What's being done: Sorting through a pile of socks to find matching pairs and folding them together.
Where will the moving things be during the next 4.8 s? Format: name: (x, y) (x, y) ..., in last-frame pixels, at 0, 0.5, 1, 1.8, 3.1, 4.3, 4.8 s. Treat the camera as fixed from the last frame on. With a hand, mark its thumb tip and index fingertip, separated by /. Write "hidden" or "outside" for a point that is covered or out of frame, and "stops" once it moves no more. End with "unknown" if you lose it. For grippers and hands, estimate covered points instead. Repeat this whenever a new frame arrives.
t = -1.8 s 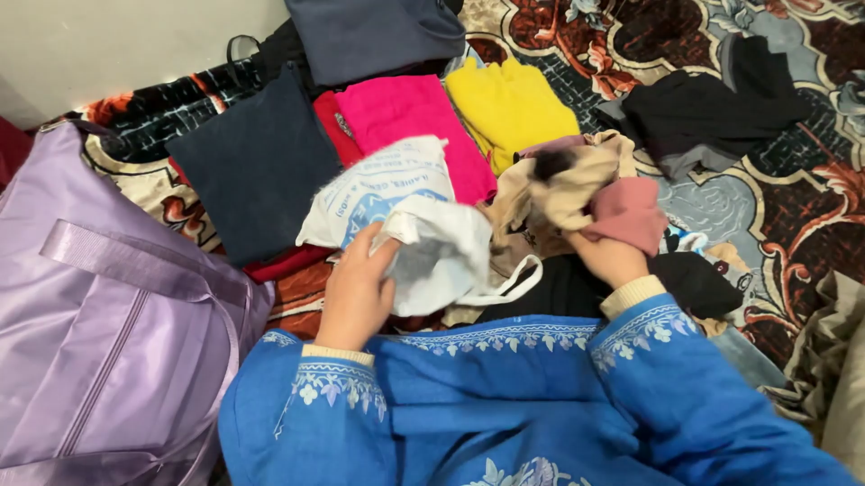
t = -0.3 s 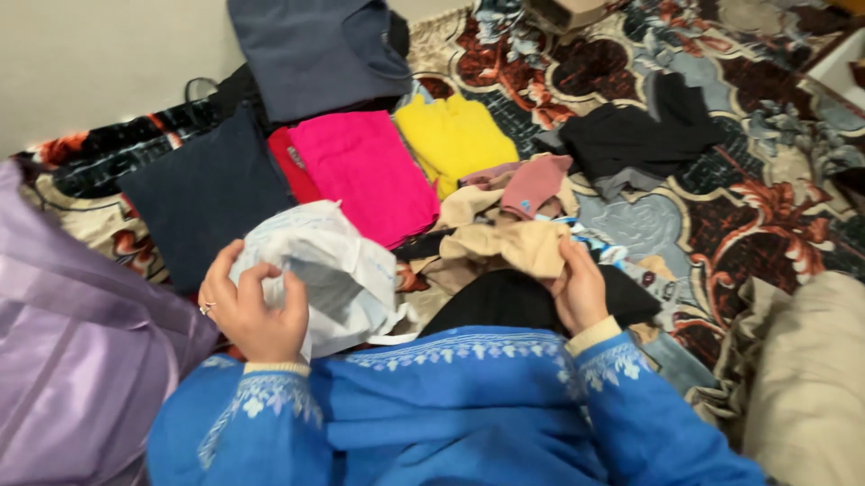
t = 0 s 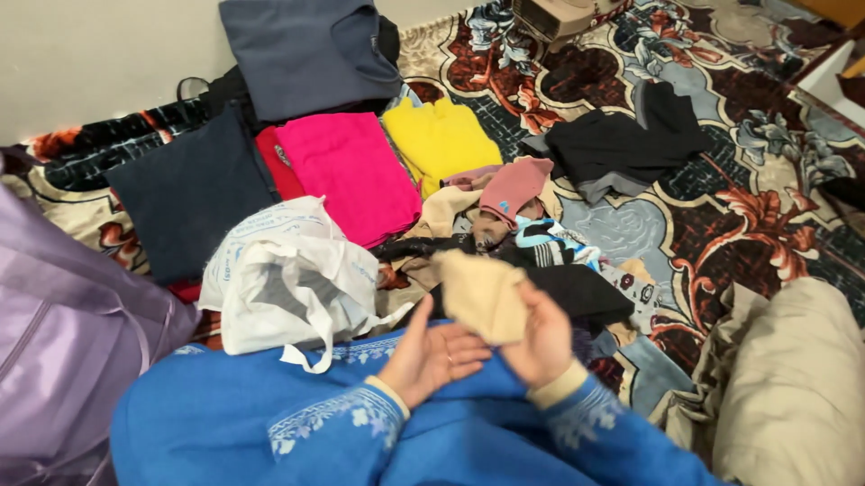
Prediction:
light beige sock: (482, 294) (448, 315) (442, 313) (447, 316) hidden hidden hidden
speckled beige sock: hidden (645, 267) (645, 267) (656, 300) (448, 303) (426, 299) (460, 311)
black sock with striped end: (588, 293) (588, 293) (595, 327) (590, 361) stops
blue and white patterned sock: (557, 240) (557, 240) (561, 264) (564, 274) stops
left hand: (429, 296)/(483, 330) (410, 302)/(415, 292) (406, 299)/(416, 294) (397, 292)/(394, 297) (416, 299)/(402, 307) (424, 278)/(432, 320) (451, 349)/(444, 364)
right hand: (518, 285)/(495, 266) (530, 315)/(543, 272) (600, 330)/(600, 311) (682, 298)/(695, 301) (480, 276)/(479, 263) (463, 333)/(456, 301) (510, 285)/(511, 286)

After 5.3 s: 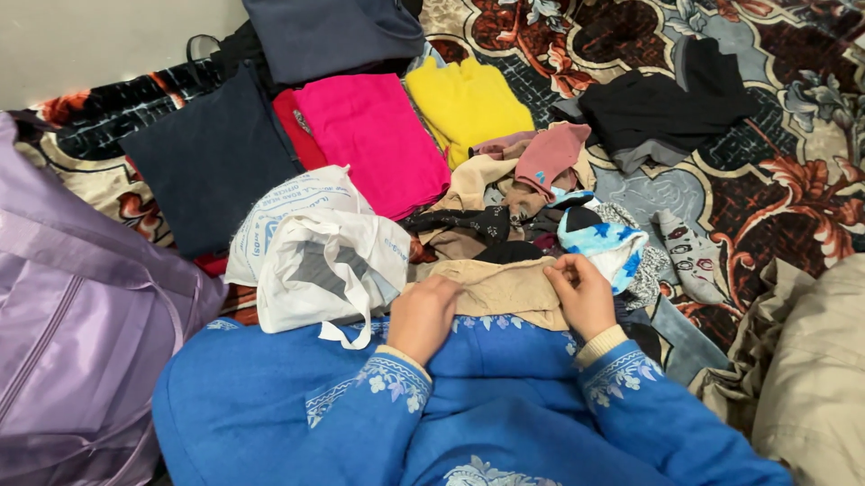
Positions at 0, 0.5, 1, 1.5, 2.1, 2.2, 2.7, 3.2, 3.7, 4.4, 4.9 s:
speckled beige sock: (496, 290) (498, 289) (499, 277) (477, 295) (473, 286) (474, 288) (472, 281) (483, 288) (490, 301) (480, 315) (486, 317)
left hand: (455, 296)/(464, 290) (456, 299)/(454, 300) (490, 308)/(488, 306) (457, 265)/(464, 276) (453, 259)/(468, 256) (456, 262)/(469, 260) (446, 260)/(458, 259) (450, 267)/(460, 267) (471, 281)/(459, 281) (461, 272)/(454, 279) (474, 279)/(476, 278)
right hand: (546, 271)/(555, 268) (554, 268)/(553, 259) (493, 289)/(486, 306) (512, 286)/(507, 303) (514, 295)/(507, 306) (512, 282)/(503, 272) (504, 276)/(506, 273) (512, 265)/(511, 262) (514, 265)/(516, 266) (506, 270)/(504, 270) (505, 279)/(507, 258)

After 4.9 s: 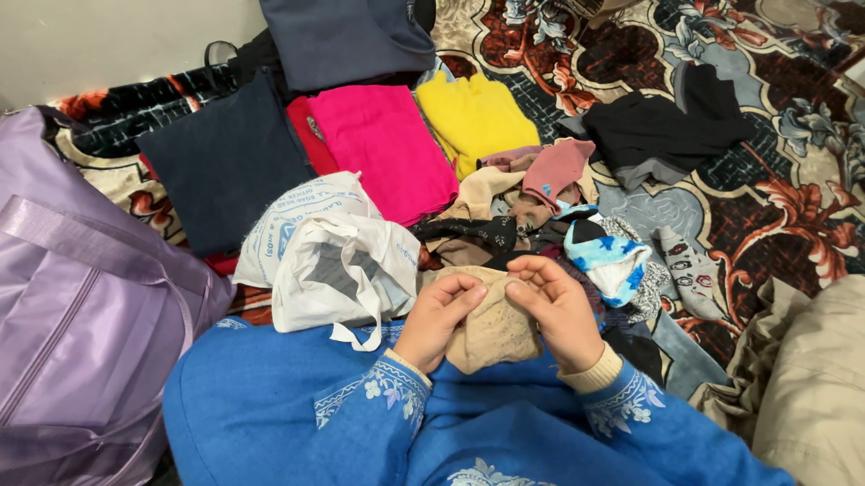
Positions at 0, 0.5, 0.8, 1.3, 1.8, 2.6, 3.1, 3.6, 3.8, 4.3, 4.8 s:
light beige sock: hidden hidden hidden hidden hidden (503, 302) (503, 302) (509, 277) (530, 258) (434, 282) (447, 281)
speckled beige sock: (492, 321) (493, 317) (494, 320) (490, 318) (479, 300) (485, 263) (513, 354) (489, 361) stops
left hand: (481, 285)/(482, 284) (470, 273)/(481, 274) (500, 309)/(486, 273) (468, 271)/(475, 271) (454, 260)/(470, 256) (420, 257)/(405, 238) (453, 347)/(433, 338) (441, 337)/(434, 330) (474, 285)/(478, 299) (429, 257)/(453, 241) (415, 255)/(401, 229)
right hand: (511, 285)/(513, 266) (522, 269)/(507, 278) (520, 271)/(503, 277) (513, 278)/(502, 297) (503, 301)/(497, 282) (574, 254)/(574, 253) (576, 322)/(575, 320) (586, 264)/(578, 269) (586, 259)/(579, 263) (483, 356)/(483, 363) (522, 349)/(507, 355)

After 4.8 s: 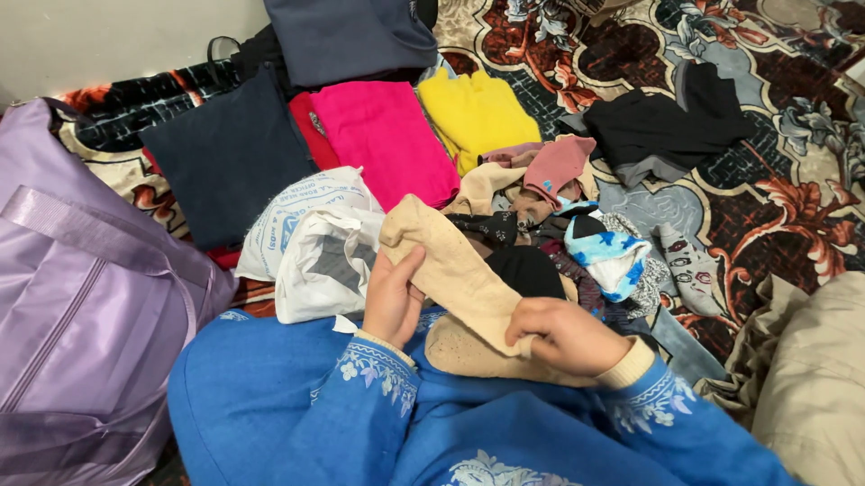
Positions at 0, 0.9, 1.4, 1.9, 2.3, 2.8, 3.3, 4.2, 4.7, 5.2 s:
light beige sock: (454, 273) (512, 281) (530, 280) stops
speckled beige sock: hidden hidden (557, 266) (557, 266) (557, 266) (561, 268) (532, 277) (480, 281) (498, 282) (497, 301)
blue and white patterned sock: (608, 257) (608, 257) (618, 247) (702, 283) (676, 295) stops
left hand: (420, 248)/(407, 222) (430, 277)/(429, 256) (421, 278)/(423, 267) (425, 279)/(429, 268) (426, 275)/(430, 266) (432, 272)/(436, 261) (465, 271)/(490, 278) (429, 262)/(399, 232) (429, 259)/(427, 237) (421, 271)/(428, 255)
right hand: (527, 341)/(512, 347) (578, 328)/(556, 307) (613, 272)/(621, 264) (679, 303)/(711, 299) (590, 217)/(595, 204) (583, 261)/(576, 258) (571, 255)/(555, 246) (530, 284)/(511, 264) (546, 312)/(536, 281) (573, 323)/(553, 319)

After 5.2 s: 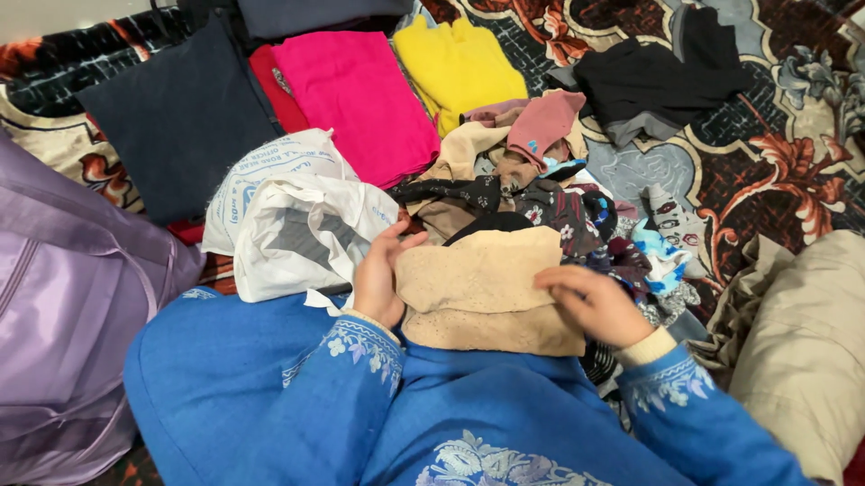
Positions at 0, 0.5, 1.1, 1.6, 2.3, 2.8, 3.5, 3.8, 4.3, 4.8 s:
speckled beige sock: (478, 270) (486, 270) (492, 263) (498, 250) (519, 243) (510, 240) (494, 240) (501, 264) (504, 237) (603, 246)
left hand: (397, 241)/(405, 224) (409, 247)/(404, 216) (414, 251)/(404, 223) (411, 232)/(431, 222) (433, 264)/(436, 206) (408, 260)/(411, 209) (414, 258)/(420, 208) (481, 287)/(497, 257) (449, 247)/(448, 229) (464, 302)/(465, 287)
right hand: (556, 291)/(536, 287) (556, 270)/(558, 261) (563, 258)/(572, 236) (588, 241)/(595, 217) (634, 238)/(635, 218) (636, 237)/(639, 217) (589, 241)/(586, 234) (496, 284)/(500, 264) (539, 241)/(547, 218) (643, 236)/(653, 199)

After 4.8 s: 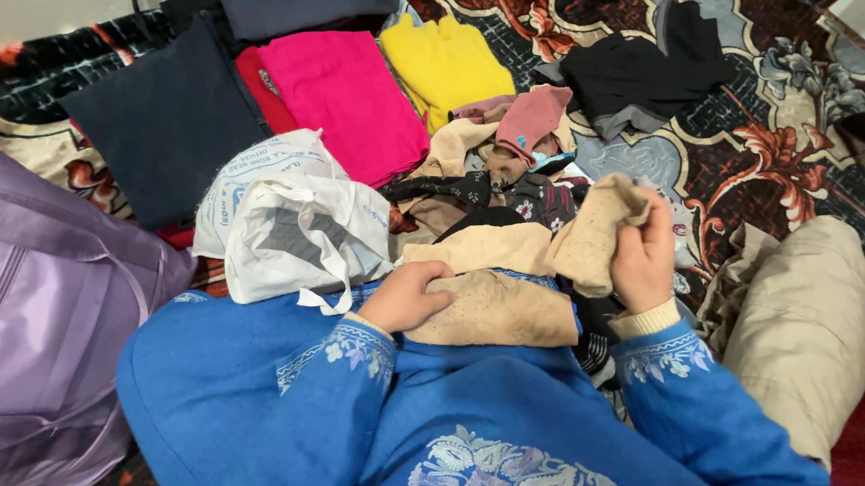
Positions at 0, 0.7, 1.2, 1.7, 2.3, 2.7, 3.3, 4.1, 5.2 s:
speckled beige sock: (491, 311) (470, 287) (434, 277) (439, 279) (439, 284) (425, 275) (416, 273) (427, 276) (449, 232)
speckled beige sock: (592, 236) (545, 248) (516, 278) (543, 283) (539, 280) (495, 296) (499, 294) (488, 294) (472, 257)
left hand: (456, 296)/(457, 281) (420, 248)/(420, 234) (476, 329)/(494, 297) (517, 340)/(491, 320) (507, 322)/(501, 321) (489, 293)/(493, 280) (477, 285)/(488, 273) (488, 289)/(492, 290) (467, 277)/(443, 284)
right hand: (630, 225)/(638, 188) (574, 234)/(569, 218) (521, 300)/(517, 276) (545, 278)/(541, 266) (546, 266)/(545, 262) (502, 320)/(516, 292) (502, 315)/(505, 292) (493, 291)/(504, 294) (473, 292)/(489, 237)

